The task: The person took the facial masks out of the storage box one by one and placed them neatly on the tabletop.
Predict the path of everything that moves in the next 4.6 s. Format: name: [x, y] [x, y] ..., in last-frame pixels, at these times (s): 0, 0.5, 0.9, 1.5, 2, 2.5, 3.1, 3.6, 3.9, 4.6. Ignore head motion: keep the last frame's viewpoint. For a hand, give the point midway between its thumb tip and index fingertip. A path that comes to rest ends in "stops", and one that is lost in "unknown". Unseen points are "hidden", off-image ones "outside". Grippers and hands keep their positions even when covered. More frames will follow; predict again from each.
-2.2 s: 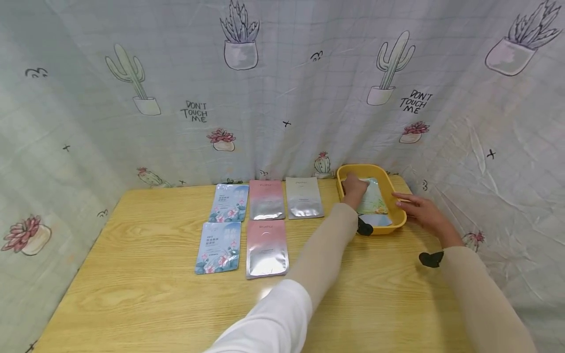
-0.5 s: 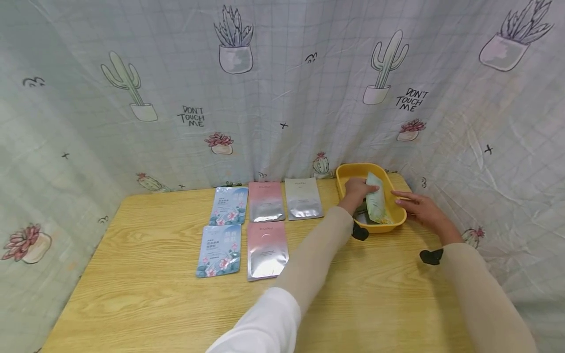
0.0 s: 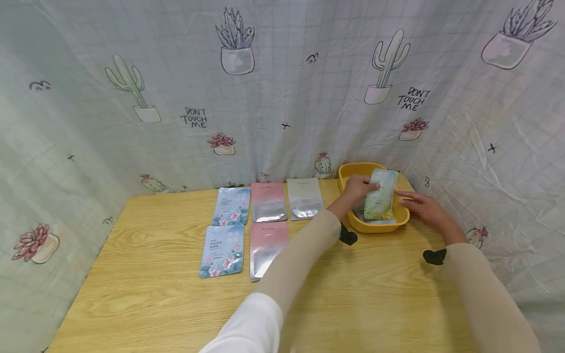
green floral facial mask packet: [380, 194] [379, 186] [366, 183] [340, 181] [322, 182] [309, 188] [307, 200] [310, 221] [314, 233] [314, 245]
left hand: [375, 189] [374, 179] [358, 177] [324, 176] [310, 178] [301, 182] [300, 193] [297, 213] [299, 224] [302, 225]

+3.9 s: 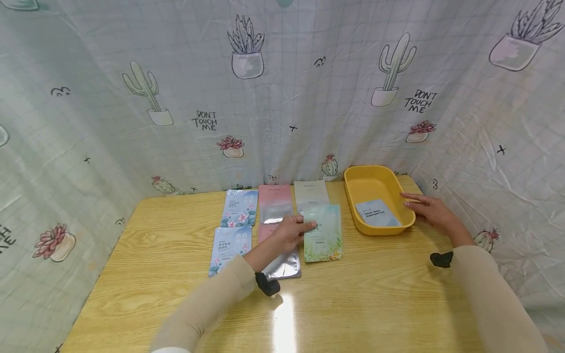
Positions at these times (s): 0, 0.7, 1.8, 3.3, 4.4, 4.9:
green floral facial mask packet: [322, 232] [324, 244] [325, 248] [329, 241] stops
left hand: [307, 225] [310, 226] [306, 226] [311, 205] [379, 196] unknown

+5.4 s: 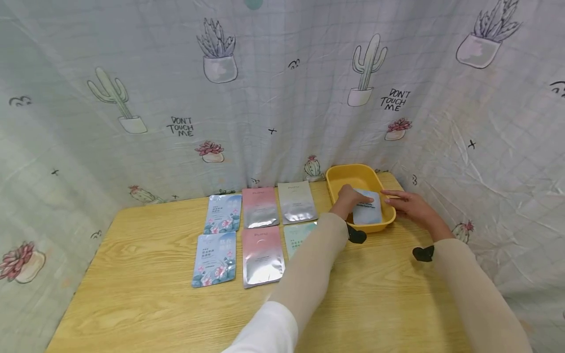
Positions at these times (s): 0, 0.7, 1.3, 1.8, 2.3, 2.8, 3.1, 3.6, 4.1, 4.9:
pale blue facial mask packet with black text: hidden [368, 207] [367, 204] [358, 191] [322, 189] [289, 198] [260, 203] [225, 220] [202, 239] [208, 285]

